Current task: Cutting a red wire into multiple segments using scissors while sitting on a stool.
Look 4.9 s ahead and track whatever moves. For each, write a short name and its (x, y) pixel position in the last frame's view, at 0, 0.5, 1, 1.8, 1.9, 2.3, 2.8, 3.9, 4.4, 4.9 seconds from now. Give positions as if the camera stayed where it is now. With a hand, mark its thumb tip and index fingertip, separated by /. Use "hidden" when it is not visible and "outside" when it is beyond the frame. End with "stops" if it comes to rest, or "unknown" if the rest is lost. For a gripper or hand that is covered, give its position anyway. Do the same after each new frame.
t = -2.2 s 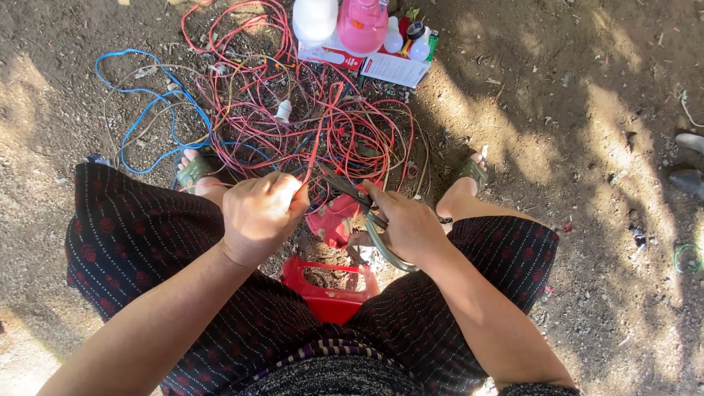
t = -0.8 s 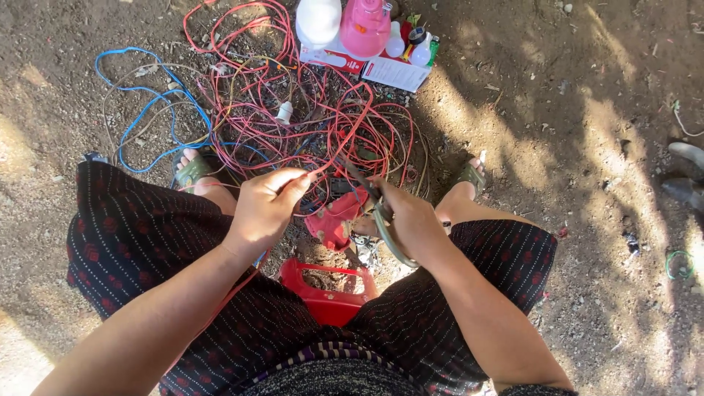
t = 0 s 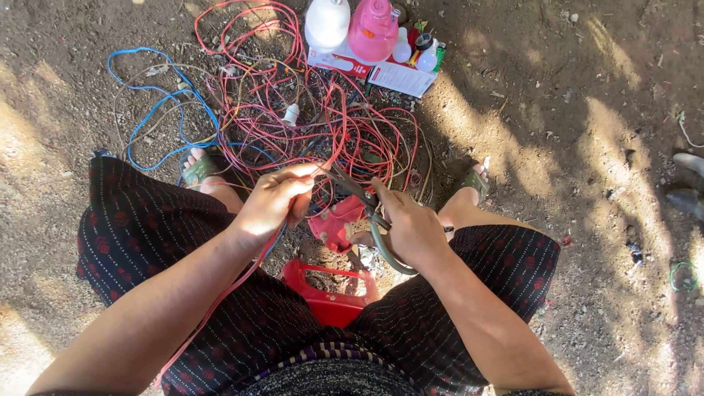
right hand: (355, 238)/(376, 184) (361, 242)/(385, 180) (378, 225)/(386, 183) (363, 243)/(384, 184) (354, 247)/(380, 183) (359, 240)/(388, 179) (355, 238)/(383, 176) (359, 235)/(383, 173) (386, 243)/(380, 165) (376, 234)/(392, 167)

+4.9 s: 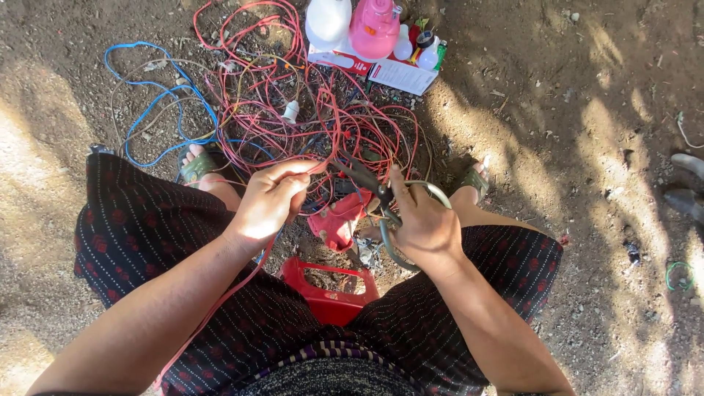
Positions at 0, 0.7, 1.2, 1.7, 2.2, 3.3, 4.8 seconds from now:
large metal scissors: (384, 195) (380, 196) (410, 164) (409, 150) (395, 157) (507, 116) (376, 194)
long red wire: (327, 163) (322, 162) (343, 188) (371, 199) (358, 193) (382, 205) (325, 158)
left hand: (306, 177)/(317, 164) (301, 176)/(312, 164) (327, 201)/(337, 187) (359, 210)/(363, 206) (352, 201)/(352, 206) (358, 226)/(369, 228) (317, 175)/(322, 164)
right hand: (377, 232)/(393, 165) (365, 233)/(388, 168) (391, 188)/(384, 160) (384, 176)/(384, 142) (369, 184)/(377, 141) (462, 123)/(483, 101) (363, 217)/(373, 169)

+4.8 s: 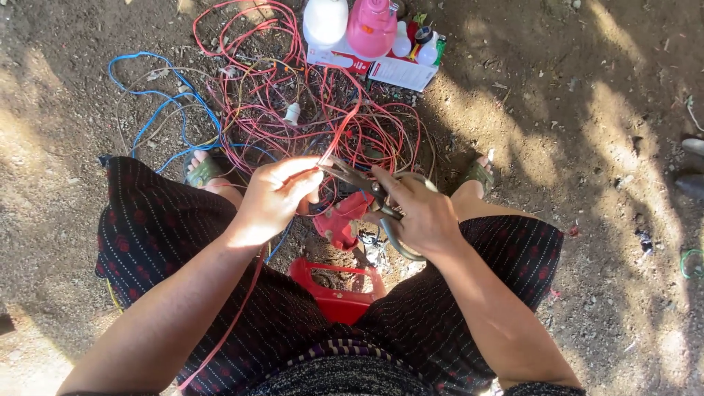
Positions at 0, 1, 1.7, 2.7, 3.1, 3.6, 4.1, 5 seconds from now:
long red wire: (326, 158) (320, 160) (324, 164) (329, 167) (326, 167) (328, 173) stops
left hand: (319, 175)/(323, 165) (313, 176)/(319, 158) (317, 174)/(328, 168) (321, 185)/(326, 163) (322, 185)/(325, 165) (318, 190)/(324, 174) stops
right hand: (366, 215)/(373, 167) (366, 211)/(377, 169) (363, 221)/(370, 177) (374, 210)/(382, 169) (369, 221)/(373, 181) (365, 232)/(372, 187) (368, 222)/(373, 180) (368, 223)/(374, 178)

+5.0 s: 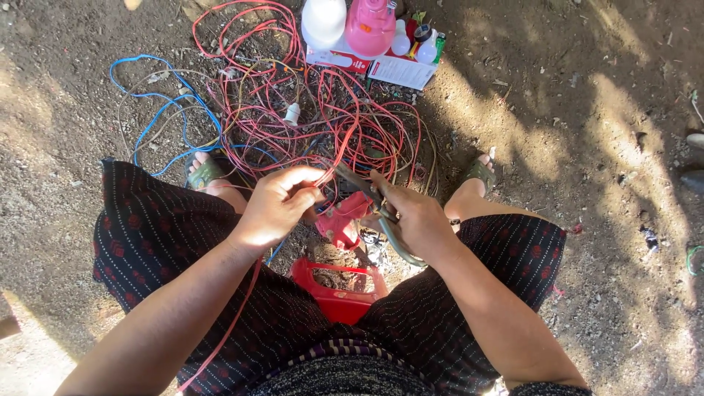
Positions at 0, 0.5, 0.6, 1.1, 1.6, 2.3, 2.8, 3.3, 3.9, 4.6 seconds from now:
left hand: (314, 191)/(324, 176) (320, 192)/(328, 181) (316, 187)/(323, 177) (311, 184)/(312, 184) (306, 190)/(306, 194) (303, 183)/(297, 194) (309, 186)/(314, 178) (307, 180)/(317, 169) (305, 179)/(316, 169) (318, 184)/(322, 177)
right hand: (366, 224)/(372, 179) (367, 223)/(377, 181) (369, 219)/(378, 174) (375, 218)/(372, 186) (362, 231)/(366, 197) (369, 225)/(375, 191) (365, 234)/(371, 193) (366, 223)/(377, 178) stops

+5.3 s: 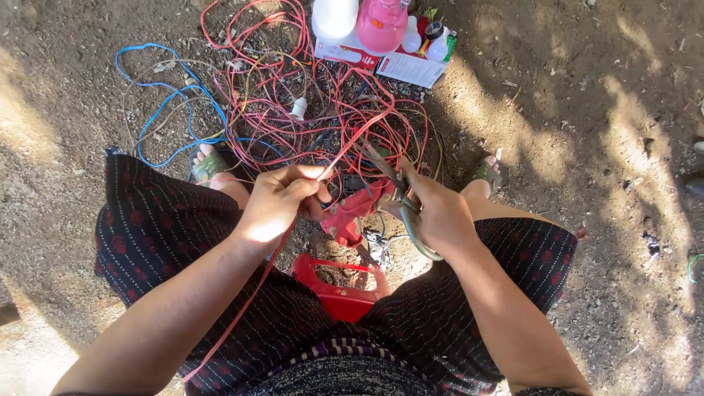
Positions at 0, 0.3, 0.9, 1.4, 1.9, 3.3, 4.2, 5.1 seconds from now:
large metal scissors: (400, 186) (385, 198) (376, 202) (388, 195) (390, 196) (385, 198) (385, 199) (389, 195)
right hand: (384, 211)/(401, 165) (373, 224)/(385, 174) (368, 225)/(375, 182) (377, 217)/(385, 172) (378, 218)/(390, 170) (372, 220)/(386, 172) (372, 221)/(383, 175) (376, 215)/(388, 172)

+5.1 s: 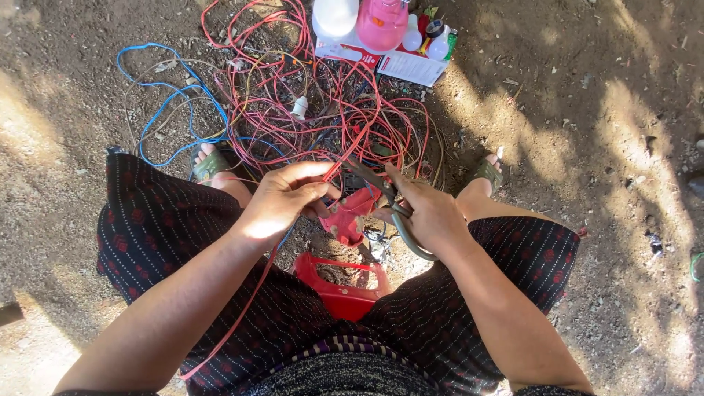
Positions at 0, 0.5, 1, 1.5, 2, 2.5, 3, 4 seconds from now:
large metal scissors: (389, 192) (377, 203) (391, 194) (384, 200) (400, 191) (391, 189) (386, 200) (386, 199)
left hand: (329, 187)/(333, 165) (329, 183)/(333, 175) (326, 189)/(334, 179) (322, 189)/(328, 191) (327, 194)/(331, 188) (321, 189)/(325, 184) (325, 189)/(331, 185) (326, 186)/(333, 184)
right hand: (376, 213)/(388, 169) (364, 227)/(373, 179) (382, 216)/(390, 171) (370, 233)/(375, 187) (384, 206)/(389, 173) (379, 203)/(384, 184) (370, 216)/(371, 187) (378, 220)/(373, 180)

